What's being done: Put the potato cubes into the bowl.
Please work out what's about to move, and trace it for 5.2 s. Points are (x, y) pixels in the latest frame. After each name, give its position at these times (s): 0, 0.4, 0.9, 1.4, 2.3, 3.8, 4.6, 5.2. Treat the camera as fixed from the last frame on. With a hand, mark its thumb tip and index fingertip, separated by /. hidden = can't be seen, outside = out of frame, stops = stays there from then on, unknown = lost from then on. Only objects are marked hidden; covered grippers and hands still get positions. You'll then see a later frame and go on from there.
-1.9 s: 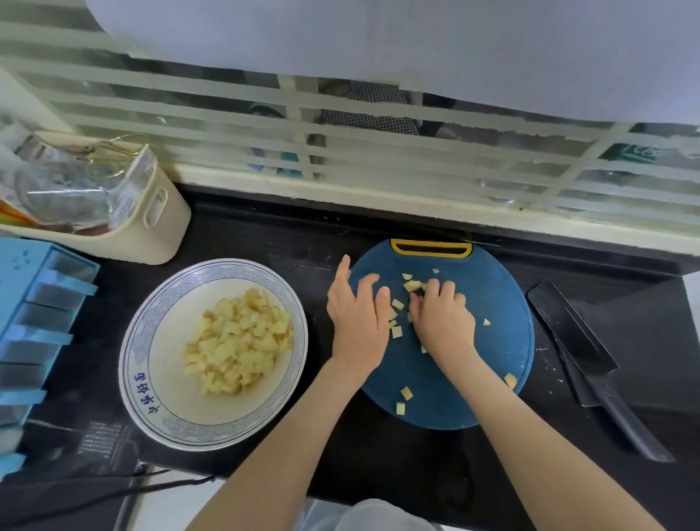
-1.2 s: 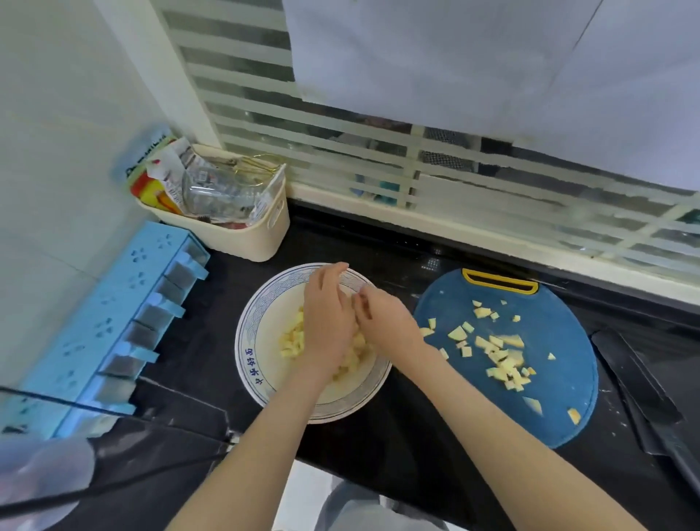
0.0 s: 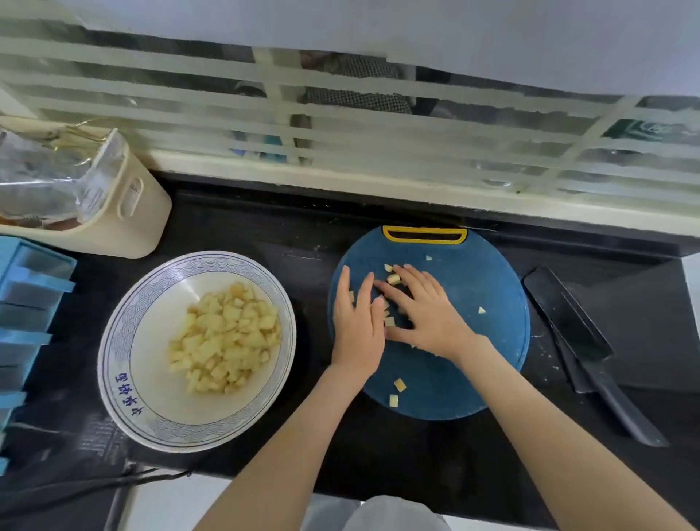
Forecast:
bunch of yellow potato cubes: (388, 304) (408, 313) (423, 308) (236, 324) (444, 320) (367, 324) (368, 323) (264, 327)
left hand: (377, 295)/(372, 272) (378, 290)/(376, 280) (354, 282)/(363, 271) (196, 290)/(205, 264) (348, 303)/(358, 285) (254, 319)/(264, 306) (238, 326)/(250, 315) (224, 314)/(237, 297)
right hand: (379, 327)/(377, 278) (409, 319)/(409, 310) (418, 272)/(417, 273) (228, 299)/(213, 286) (409, 325)/(413, 317) (367, 327)/(357, 308) (370, 324)/(356, 308) (287, 296)/(278, 282)

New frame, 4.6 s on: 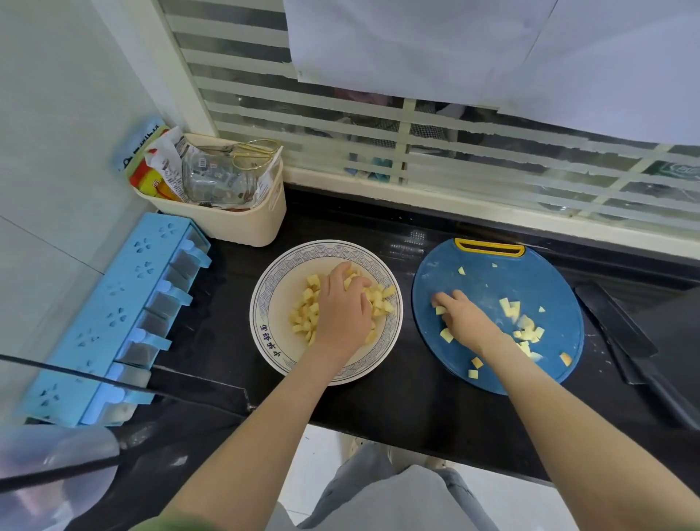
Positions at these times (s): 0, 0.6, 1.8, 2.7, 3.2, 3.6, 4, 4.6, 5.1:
bunch of yellow potato cubes: (444, 314) (378, 298) (515, 329) (523, 325) (529, 312) (387, 282) (332, 299) (345, 308) (345, 308)
left hand: (359, 295)/(367, 288) (349, 284)/(358, 273) (479, 341)/(471, 305) (478, 339)/(466, 333) (484, 309)/(467, 302) (386, 279)/(371, 277) (305, 274)/(308, 279) (487, 335)/(474, 307) (497, 333)/(490, 308)
right hand: (448, 313)/(434, 301) (400, 273)/(390, 264) (485, 345)/(521, 303) (505, 309)/(514, 314) (525, 286)/(535, 305) (420, 244)/(428, 268) (341, 274)/(335, 274) (528, 352)/(561, 322) (528, 347)/(541, 330)

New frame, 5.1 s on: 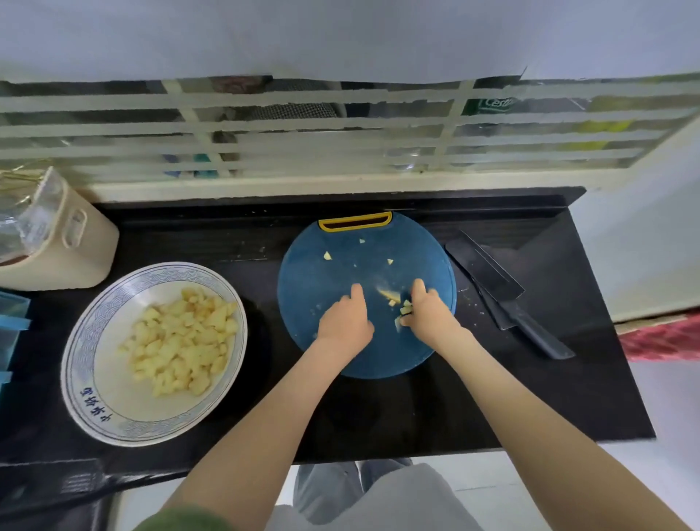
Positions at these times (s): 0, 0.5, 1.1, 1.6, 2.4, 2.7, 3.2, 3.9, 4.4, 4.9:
left hand: (366, 316)/(358, 290) (376, 290)/(371, 274) (337, 300)/(338, 295) (173, 323)/(176, 304) (308, 302)/(308, 267) (339, 298)/(341, 282) (324, 279)/(326, 272) (224, 284)/(212, 273) (160, 364)/(137, 342) (148, 376)/(135, 374)
right hand: (406, 318)/(414, 298) (391, 299)/(378, 279) (391, 295)/(386, 288) (211, 308)/(204, 304) (389, 314)/(386, 303) (399, 312)/(404, 308) (360, 270)/(356, 266) (248, 267)/(244, 262) (204, 295)/(208, 292) (227, 339)/(231, 331)

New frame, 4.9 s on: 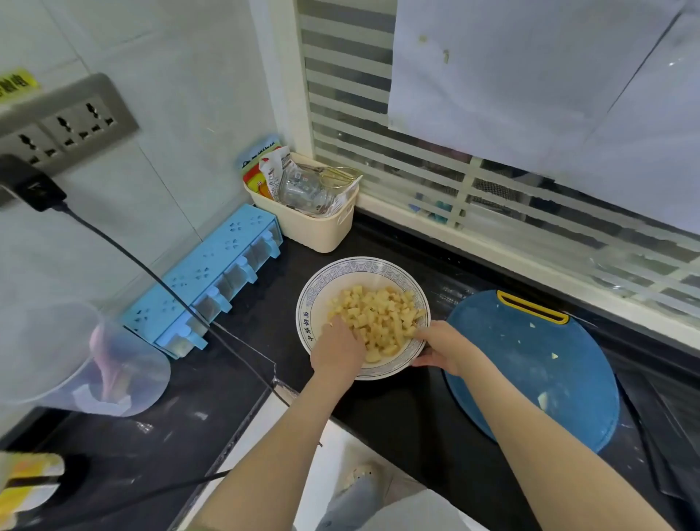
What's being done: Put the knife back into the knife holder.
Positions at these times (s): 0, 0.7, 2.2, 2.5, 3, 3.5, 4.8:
white bowl with blue patterned rim: (363, 317) (318, 288) (407, 283) (418, 272) (412, 268) stops
black kitchen knife: (673, 449) (673, 449) (673, 449) (673, 449) (673, 449) (673, 449) outside
black knife sheath: (658, 462) (658, 462) (658, 462) (658, 462) (658, 462) (658, 462) (667, 427)
left hand: (351, 328)/(338, 322) (325, 322)/(338, 342) (372, 306)/(351, 305) (381, 291)/(358, 293) (379, 295)/(368, 315) (511, 377)/(506, 370) (670, 424)/(637, 421)
right hand: (407, 336)/(406, 333) (342, 328)/(336, 318) (441, 314)/(435, 317) (444, 306)/(436, 308) (450, 298)/(436, 307) (579, 409)/(574, 402) outside

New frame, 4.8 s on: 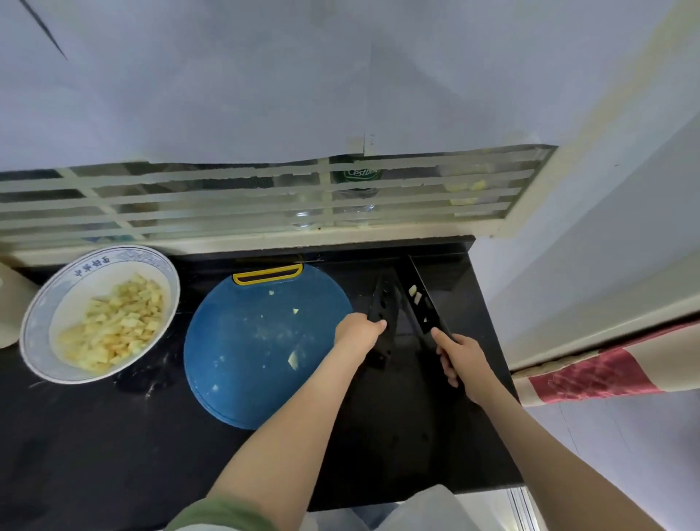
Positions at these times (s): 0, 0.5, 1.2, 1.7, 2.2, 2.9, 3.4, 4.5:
black kitchen knife: (428, 317) (325, 324) (175, 314) (152, 291) (224, 305) (336, 337) (316, 315) (332, 352)
black knife sheath: (382, 320) (277, 341) (264, 347) (264, 347) (264, 347) (279, 328) (253, 341) (221, 345)
left hand: (380, 317)/(368, 325) (263, 330)/(248, 327) (165, 295)/(158, 289) (62, 299)/(56, 280) (155, 290)/(161, 275) (294, 349)/(266, 321) (234, 335)/(248, 338) (205, 354)/(210, 312)
right hand: (432, 330)/(437, 352) (334, 339)/(343, 362) (192, 327)/(210, 347) (173, 310)/(191, 326) (247, 319)/(259, 324) (352, 347)/(364, 371) (331, 326)/(342, 353) (349, 357)/(373, 378)

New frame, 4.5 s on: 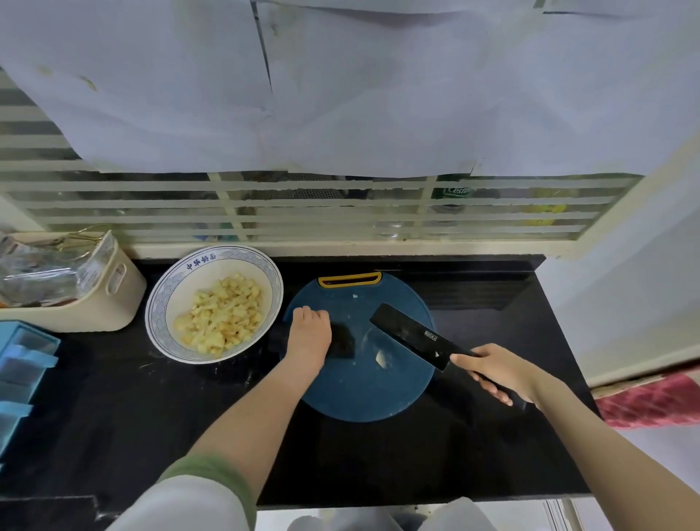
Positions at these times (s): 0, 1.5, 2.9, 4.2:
black kitchen knife: (437, 350) (430, 365) (425, 365) (374, 355)
black knife sheath: (326, 339) (332, 342) (365, 343) (332, 359)
left hand: (306, 348)/(311, 309) (333, 367)/(339, 328) (372, 366)/(379, 335) (365, 352)/(357, 327)
right hand: (452, 357)/(478, 377) (446, 366)/(480, 390) (443, 365)/(472, 388) (409, 342)/(400, 336)

